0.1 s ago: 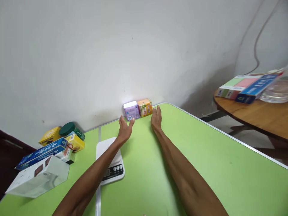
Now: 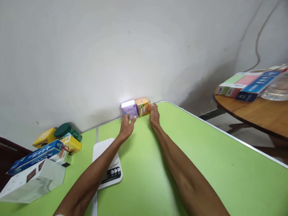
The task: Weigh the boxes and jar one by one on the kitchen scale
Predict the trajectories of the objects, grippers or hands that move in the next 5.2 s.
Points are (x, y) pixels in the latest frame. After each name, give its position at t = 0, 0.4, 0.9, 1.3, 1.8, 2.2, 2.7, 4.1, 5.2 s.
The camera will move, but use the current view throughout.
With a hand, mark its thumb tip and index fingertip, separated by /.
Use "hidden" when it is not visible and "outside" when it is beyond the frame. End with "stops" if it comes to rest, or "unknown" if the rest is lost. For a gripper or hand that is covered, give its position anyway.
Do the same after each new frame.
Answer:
orange tissue pack: (143, 107) (141, 109) (140, 111) (148, 134) (98, 154) (102, 152) (102, 152) (28, 204) (24, 207)
left hand: (138, 116)/(131, 114) (147, 114)/(136, 111) unknown
right hand: (154, 104)/(153, 102) (161, 101)/(147, 106) (153, 103)/(145, 111) (155, 138)/(153, 144) (99, 160)/(105, 163) (121, 156)/(124, 150) (125, 160)/(131, 153) unknown

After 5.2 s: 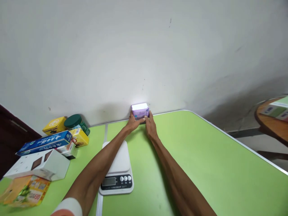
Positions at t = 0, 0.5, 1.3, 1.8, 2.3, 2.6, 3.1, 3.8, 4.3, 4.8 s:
orange tissue pack: (26, 191) (26, 191) (26, 191) (26, 191) (26, 191) (26, 191) (26, 191) (20, 189) outside (60, 190)
purple and white pack: (140, 111) (127, 125) (113, 148) (109, 154) (49, 193) (43, 190) (41, 190) stops
right hand: (146, 116)/(149, 110) (131, 138)/(137, 122) (144, 163)/(148, 153) (114, 162)/(123, 142) (44, 213)/(67, 176) (33, 210)/(57, 177) (38, 212)/(61, 177) outside/(33, 201) outside/(17, 212) (76, 201)/(74, 173)

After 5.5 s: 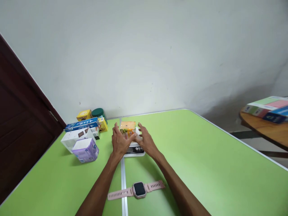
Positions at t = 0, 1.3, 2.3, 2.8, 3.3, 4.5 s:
orange tissue pack: (128, 130) (146, 118) (153, 111) stops
purple and white pack: (86, 151) (86, 151) (86, 151) (86, 151) (94, 144) (129, 132)
left hand: (132, 134)/(118, 124) (145, 123)/(143, 115) (155, 117)/(147, 110) (80, 151)/(68, 149) (92, 151)/(90, 145) (124, 138)/(119, 130)
right hand: (135, 137)/(138, 123) (147, 123)/(148, 113) unknown

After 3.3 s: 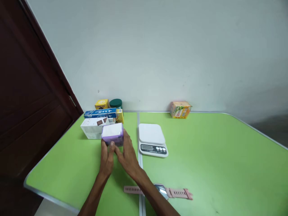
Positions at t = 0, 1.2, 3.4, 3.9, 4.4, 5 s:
large white box with brown squares: (97, 127) (97, 127) (97, 131) (146, 122) (152, 124) (171, 119)
purple and white pack: (112, 134) (151, 129) (199, 105) stops
left hand: (112, 142)/(108, 135) (148, 135)/(140, 124) (83, 129)/(84, 127) (132, 126)/(128, 117) (130, 127)/(126, 121) (169, 127)/(156, 110)

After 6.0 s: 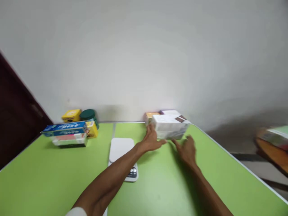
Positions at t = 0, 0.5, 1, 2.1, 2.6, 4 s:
blue toothpaste box: (65, 128) (65, 128) (64, 131) (126, 150) (134, 148) (174, 140)
left hand: (174, 145)/(154, 123) (56, 147)/(40, 144) (44, 133)/(46, 130) (98, 155)/(96, 145) (117, 164)/(110, 145) (121, 175)/(114, 152)
right hand: (174, 136)/(182, 134) (97, 151)/(103, 141) (71, 132)/(84, 122) (161, 159)/(158, 154) (161, 160)/(161, 148) (175, 160)/(184, 153)

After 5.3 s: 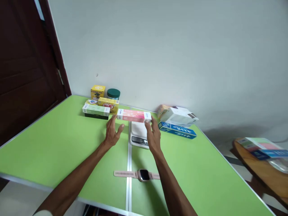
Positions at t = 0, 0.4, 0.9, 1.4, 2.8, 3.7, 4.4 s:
pink and white toothpaste box: (134, 116) (144, 127) (145, 126) (187, 127) (184, 125) stops
light green and white toothpaste box: (96, 110) (96, 110) (96, 110) (96, 110) (98, 110) (144, 126) (149, 126)
left hand: (122, 124)/(117, 114) (131, 134)/(127, 124) (134, 134)/(129, 122) (181, 134)/(172, 121) (90, 111)/(84, 108) (129, 133)/(124, 123) (141, 132)/(134, 120)
right hand: (146, 120)/(150, 115) (160, 135)/(159, 130) (162, 135)/(159, 129) (208, 134)/(204, 130) (104, 113)/(108, 108) (163, 133)/(159, 130) (165, 133)/(163, 126)

